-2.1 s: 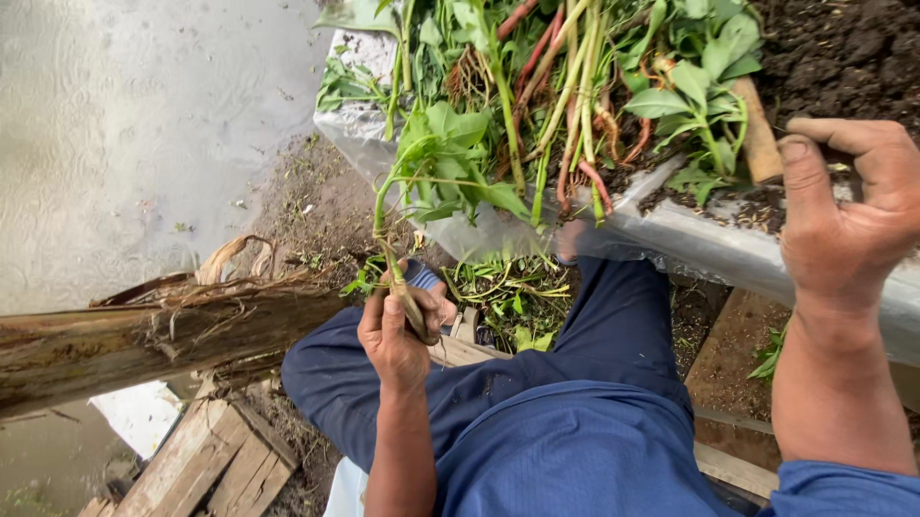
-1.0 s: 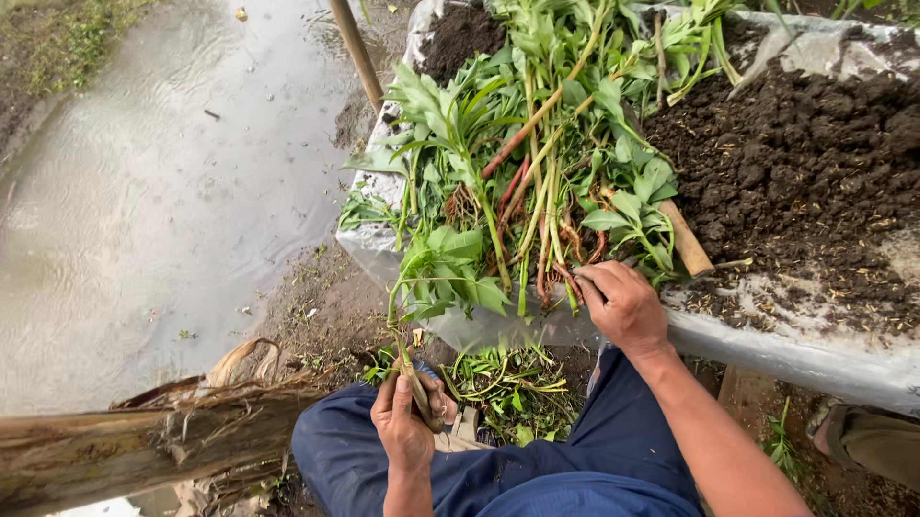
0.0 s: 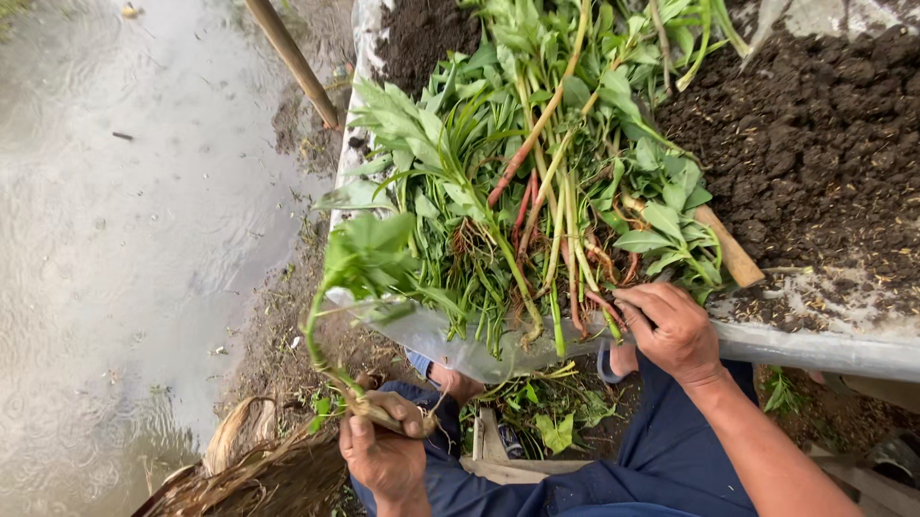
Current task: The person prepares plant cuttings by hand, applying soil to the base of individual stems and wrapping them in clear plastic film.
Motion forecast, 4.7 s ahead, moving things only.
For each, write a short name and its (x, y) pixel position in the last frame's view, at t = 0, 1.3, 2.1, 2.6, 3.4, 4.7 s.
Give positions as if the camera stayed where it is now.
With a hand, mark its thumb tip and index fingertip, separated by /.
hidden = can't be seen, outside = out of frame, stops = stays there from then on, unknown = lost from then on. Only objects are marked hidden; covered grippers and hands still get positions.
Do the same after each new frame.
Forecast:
leafy plant cutting with thick pale stem: (339, 378) (393, 444) (423, 436) (399, 461) (360, 469) (384, 418)
left hand: (360, 416)/(368, 378) (454, 496)/(420, 434) (470, 487)/(441, 431) (460, 492)/(455, 451) (432, 491)/(417, 453) (459, 460)/(421, 411)
right hand: (621, 308)/(618, 291) (773, 291)/(764, 280) (786, 216)/(809, 186) (821, 191)/(825, 169) (874, 159)/(849, 212) unknown

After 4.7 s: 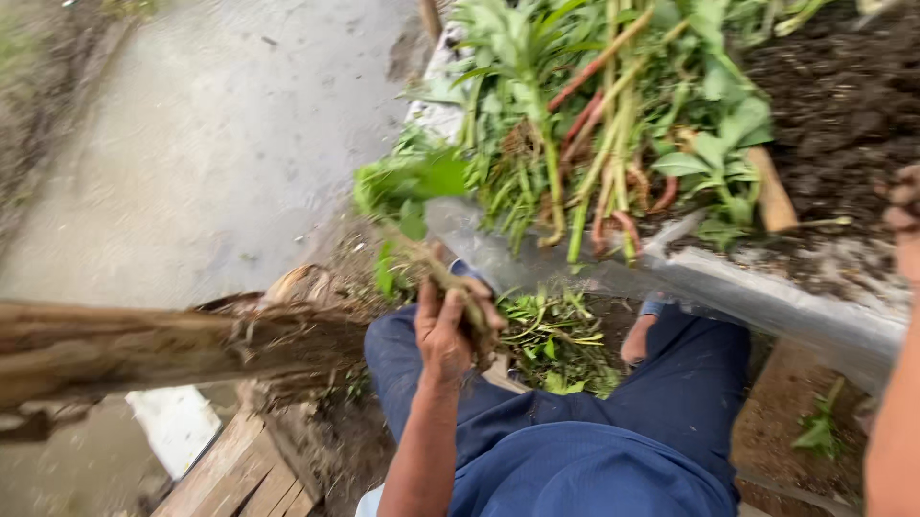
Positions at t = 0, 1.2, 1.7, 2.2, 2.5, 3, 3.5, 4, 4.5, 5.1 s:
leafy plant cutting with thick pale stem: (404, 243) (415, 266) (441, 238) (412, 233) (432, 219) (441, 244) (433, 257) (460, 238) (507, 204) (496, 234)
left hand: (452, 294)/(434, 251) (447, 296)/(445, 270) (474, 277)/(466, 241) (454, 271)/(442, 229) (471, 254)/(464, 212) (487, 284)/(494, 249) (488, 278)/(484, 250) (523, 269)/(513, 234) (550, 275)/(547, 261) (542, 280)/(546, 251)

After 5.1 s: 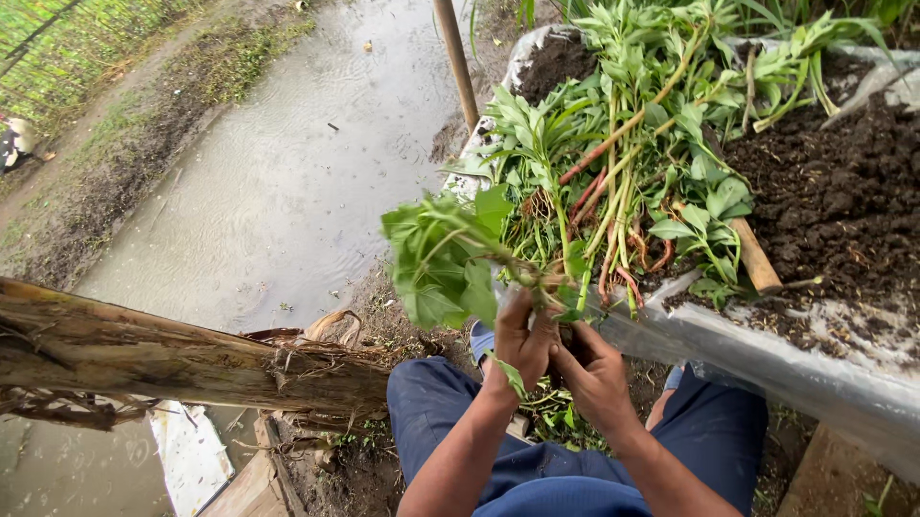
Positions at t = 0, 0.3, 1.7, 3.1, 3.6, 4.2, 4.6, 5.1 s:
leafy plant cutting with thick pale stem: (517, 270) (527, 270) (510, 261) (466, 233) (463, 255) (441, 263) (455, 257) (442, 255)
left hand: (554, 307)/(559, 285) (562, 309)/(586, 316) (526, 294)/(556, 318) (513, 293)/(514, 315) (488, 307)/(504, 325) (467, 315)/(480, 332) (476, 306)/(495, 328) (465, 307)/(485, 328)
right hand: (551, 347)/(547, 324) (551, 347)/(544, 324) (542, 349)/(528, 335) (579, 383)/(586, 352) (696, 376)/(657, 328) (863, 248)/(864, 240) (861, 247)/(857, 224) (841, 257)/(845, 230)

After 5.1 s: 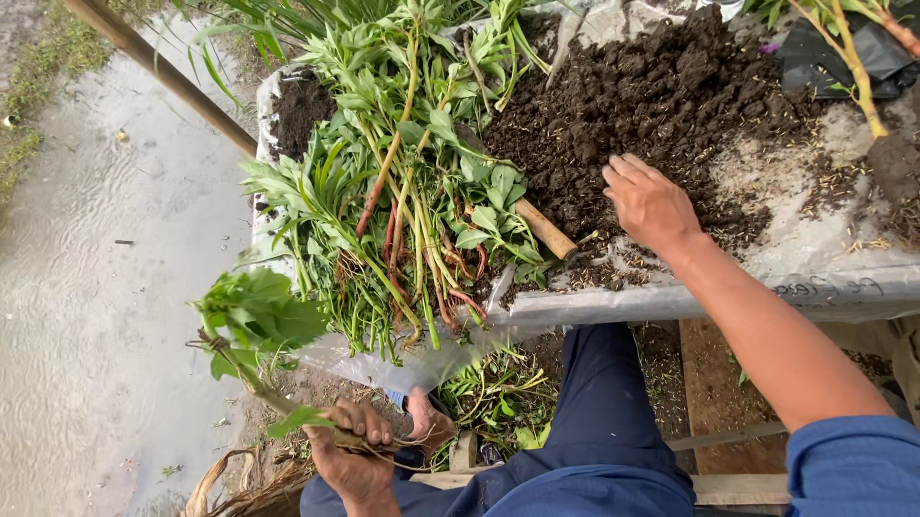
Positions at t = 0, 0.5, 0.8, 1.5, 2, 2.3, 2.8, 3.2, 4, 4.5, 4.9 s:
leafy plant cutting with thick pale stem: (256, 385) (254, 394) (264, 394) (284, 367) (278, 391) (297, 368) (292, 375) (296, 379) stops
left hand: (311, 425)/(347, 428) (312, 435)/(344, 439) (316, 427)/(349, 433) (332, 410)/(363, 420) (326, 428)/(358, 436) (343, 416)/(373, 422) (340, 423)/(365, 421) (343, 421)/(367, 431) (348, 421)/(376, 427) stops
right hand: (609, 192)/(601, 168) (628, 192)/(615, 174) (620, 208)/(668, 136) (567, 157)/(590, 129) (630, 164)/(635, 136) (649, 172)/(638, 148) (656, 193)/(654, 168) (636, 218)/(630, 202) (637, 194)/(629, 156) (652, 197)/(638, 159) (687, 197)/(646, 176)

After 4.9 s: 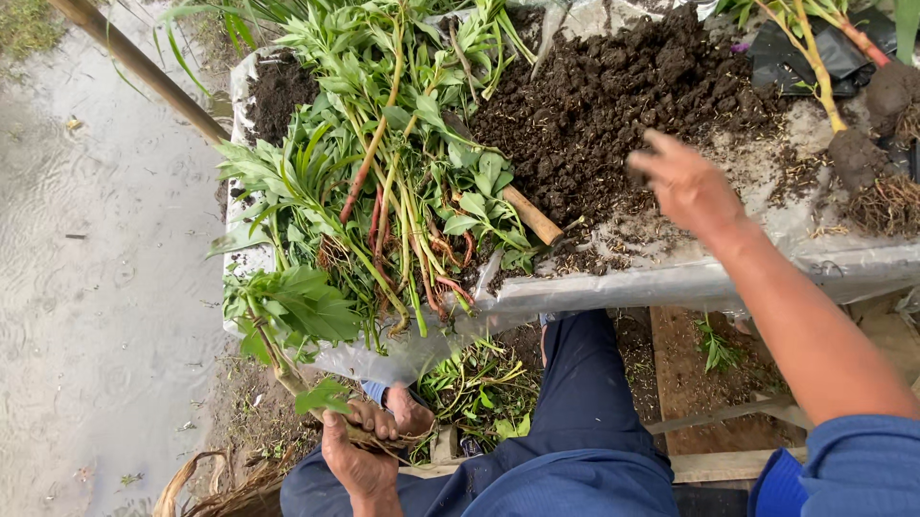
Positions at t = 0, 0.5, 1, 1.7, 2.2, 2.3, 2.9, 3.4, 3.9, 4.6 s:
leafy plant cutting with thick pale stem: (282, 371) (288, 368) (304, 357) (289, 364) (299, 366) (300, 367) (304, 367) (309, 364) stops
clump of dark soil: hidden (665, 163) (695, 160) (689, 153) (687, 156) (687, 159) (682, 160) (686, 156) (676, 158) (654, 141)
left hand: (329, 415)/(359, 421) (333, 412)/(362, 422) (347, 402)/(372, 412) (334, 408)/(362, 420) (339, 410)/(368, 422) (340, 410)/(368, 421) (344, 409)/(372, 422) (349, 408)/(375, 420) stops
right hand: (664, 184)/(626, 163) (678, 160)/(678, 136) (674, 160)/(673, 128) (682, 129)/(685, 122) (703, 102)/(685, 136) (693, 106)/(681, 140) (677, 117)/(679, 116) (682, 103)/(683, 133) (669, 122)/(673, 122) (671, 120)/(659, 112)

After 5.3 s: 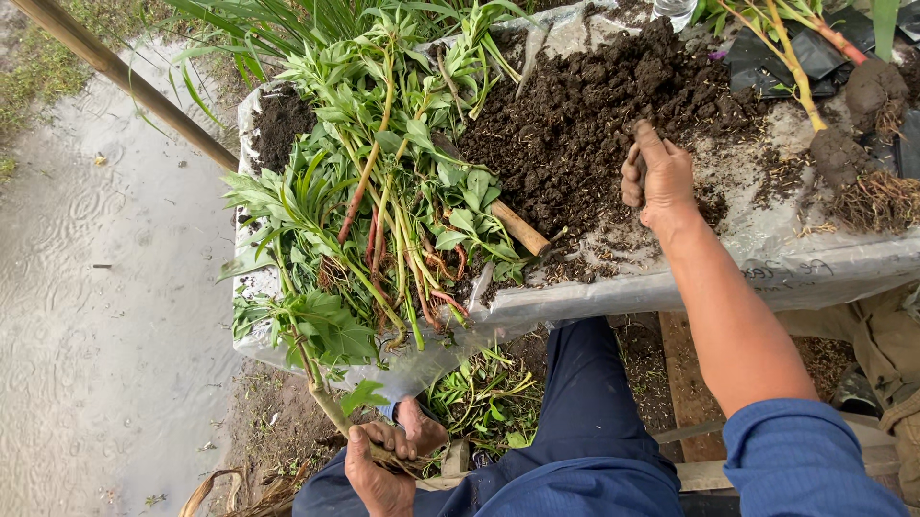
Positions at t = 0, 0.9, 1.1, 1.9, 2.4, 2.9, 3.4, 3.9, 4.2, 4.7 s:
leafy plant cutting with thick pale stem: (316, 386) (293, 335) (316, 295) (357, 187) (351, 201) (351, 191) (332, 192) (339, 201) (334, 206) (320, 212)
clump of dark soil: (640, 169) (634, 191) (638, 188) (429, 236) (410, 251) (399, 258) (569, 154) (631, 162) (533, 182) (395, 283)
left hand: (353, 431)/(381, 441) (358, 378)/(366, 380) (364, 341)/(371, 345) (399, 231)/(397, 232) (389, 246)/(399, 240) (381, 246)/(391, 229) (372, 240)/(376, 240) (381, 252)/(379, 253) (378, 256)/(381, 255) (369, 266)/(377, 258)
right hand: (635, 132)/(631, 158) (624, 150)/(618, 158) (627, 150)/(649, 150) (429, 257)/(433, 206) (411, 262)/(412, 222) (403, 266)/(396, 229) (575, 136)/(565, 117) (627, 125)/(629, 121) (533, 204)/(536, 161) (405, 302)/(396, 262)

